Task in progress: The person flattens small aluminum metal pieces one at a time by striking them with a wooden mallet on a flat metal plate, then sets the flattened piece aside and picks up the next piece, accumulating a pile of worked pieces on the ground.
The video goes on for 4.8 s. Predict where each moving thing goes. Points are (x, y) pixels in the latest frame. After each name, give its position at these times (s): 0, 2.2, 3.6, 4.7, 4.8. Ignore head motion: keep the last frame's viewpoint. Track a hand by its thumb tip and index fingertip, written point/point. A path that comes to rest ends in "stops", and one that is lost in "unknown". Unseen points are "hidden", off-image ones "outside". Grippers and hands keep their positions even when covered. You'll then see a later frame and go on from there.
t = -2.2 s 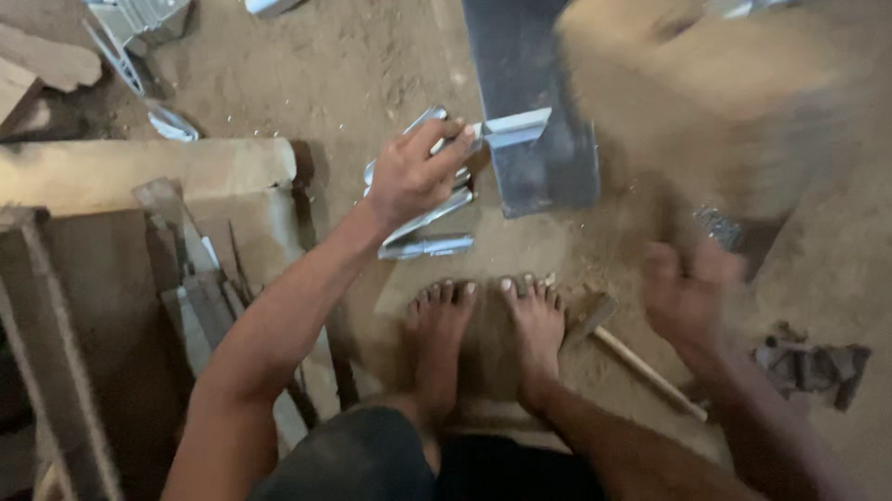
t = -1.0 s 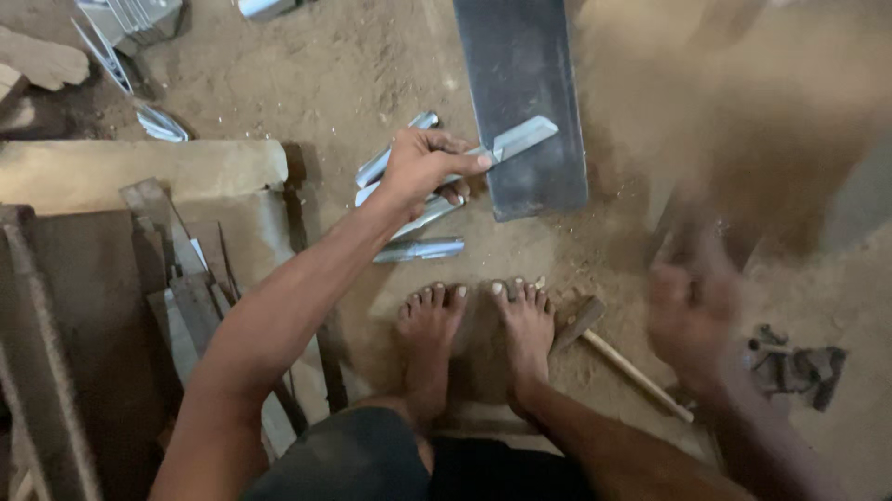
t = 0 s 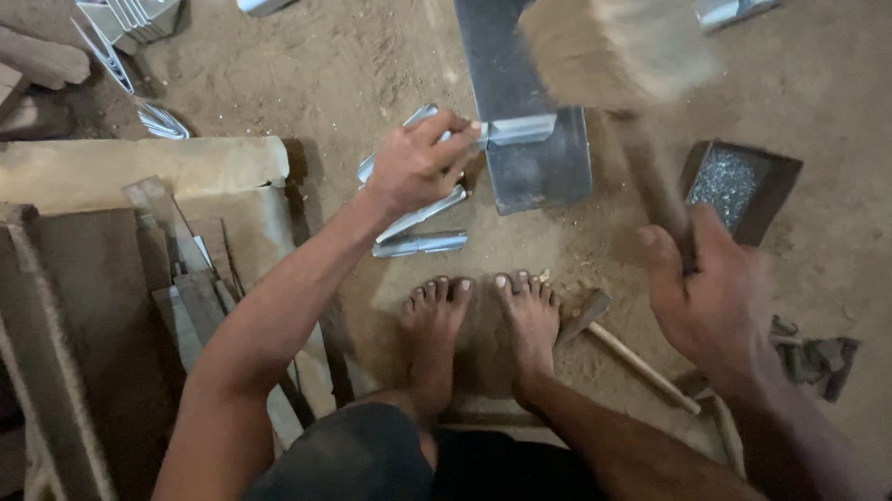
large wooden mallet: (627, 77) (679, 88) (601, 57) (601, 101) (666, 116)
notched folded aluminum piece: (485, 132) (511, 116) (494, 129) (490, 127) (487, 128)
left hand: (468, 158)/(478, 130) (527, 137)/(491, 84) (453, 138)/(466, 124) (457, 132)/(466, 121) (451, 133)/(459, 122)
right hand: (643, 228)/(661, 240) (618, 228)/(627, 238) (643, 222)/(655, 212) (628, 234)/(637, 227) (631, 229)/(639, 215)

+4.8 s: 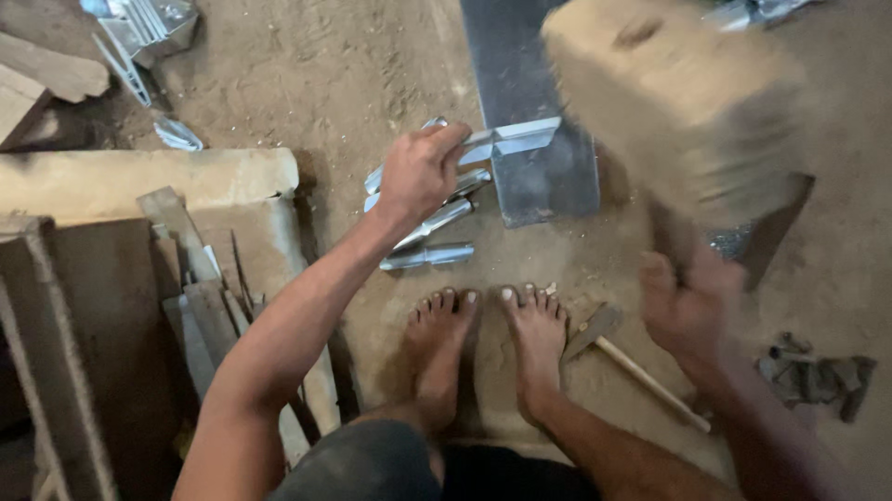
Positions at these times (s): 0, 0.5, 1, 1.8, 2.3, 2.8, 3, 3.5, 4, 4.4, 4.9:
large wooden mallet: (676, 132) (617, 147) (763, 155) (717, 144) (661, 122) (647, 100) (613, 114) (650, 114) (698, 120) (797, 101) (661, 118)
notched folded aluminum piece: (495, 142) (509, 150) (496, 167) (494, 169) (496, 170) (497, 162) (497, 158) (498, 155) (498, 155) (530, 175) (493, 153)
left hand: (459, 147)/(467, 136) (483, 155)/(485, 178) (473, 170)/(467, 194) (473, 172)/(463, 195) (478, 168)/(470, 169) (467, 161)/(460, 161) (469, 161)/(465, 158) (472, 157)/(461, 160) (467, 159)/(463, 157) (493, 202)/(470, 211) (482, 177)/(476, 145)
right hand: (639, 245)/(648, 231) (632, 255)/(648, 260) (663, 270)/(668, 274) (652, 263)/(655, 241) (661, 281)/(667, 277) (655, 252)/(665, 251) (655, 264)/(667, 271) (645, 256)/(658, 252) (659, 257)/(664, 246) (730, 274)/(714, 285) (689, 283)/(687, 307)

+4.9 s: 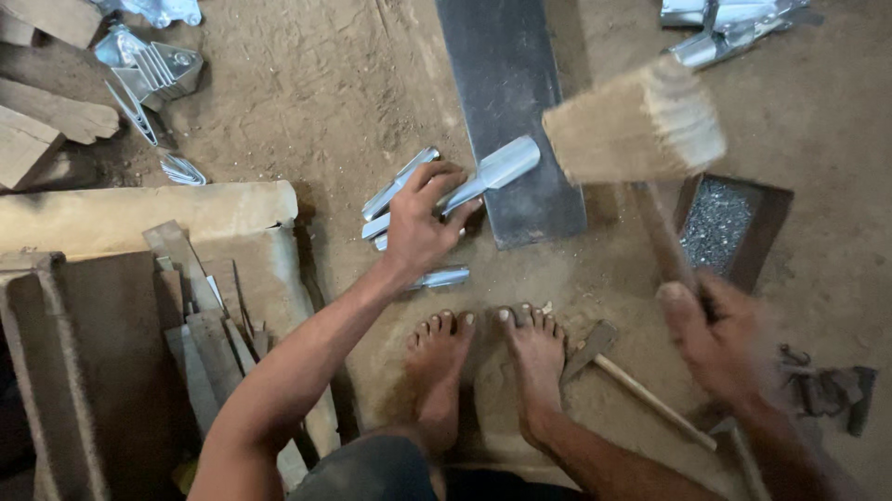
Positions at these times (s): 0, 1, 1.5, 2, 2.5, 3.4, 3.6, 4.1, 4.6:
large wooden mallet: (638, 142) (682, 124) (611, 138) (732, 178) (720, 145) (593, 161) (634, 161) (573, 128) (665, 132)
left hand: (472, 202)/(465, 173) (450, 202)/(469, 174) (443, 198)/(459, 177) (483, 191)/(478, 193) (471, 200)/(470, 200) (468, 203)/(466, 201) (472, 195)/(468, 195) (458, 203)/(468, 185) (458, 201)/(470, 180)
right hand: (677, 298)/(678, 322) (660, 272)/(665, 251) (627, 271)/(636, 252) (638, 284)/(646, 252) (644, 275)/(654, 276) (639, 271)/(645, 253) (635, 275)/(642, 264) (632, 284)/(658, 281) (651, 272)/(659, 273)

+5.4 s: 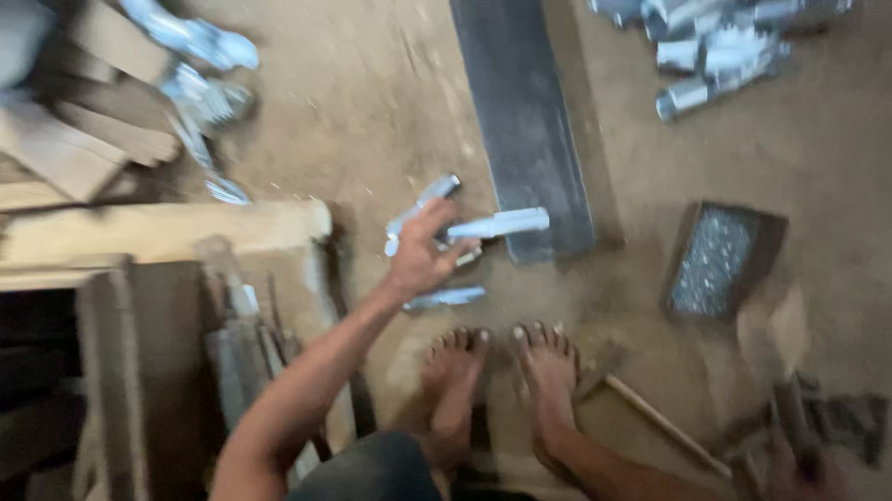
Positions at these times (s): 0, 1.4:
right hand: (608, 354)/(624, 331) outside

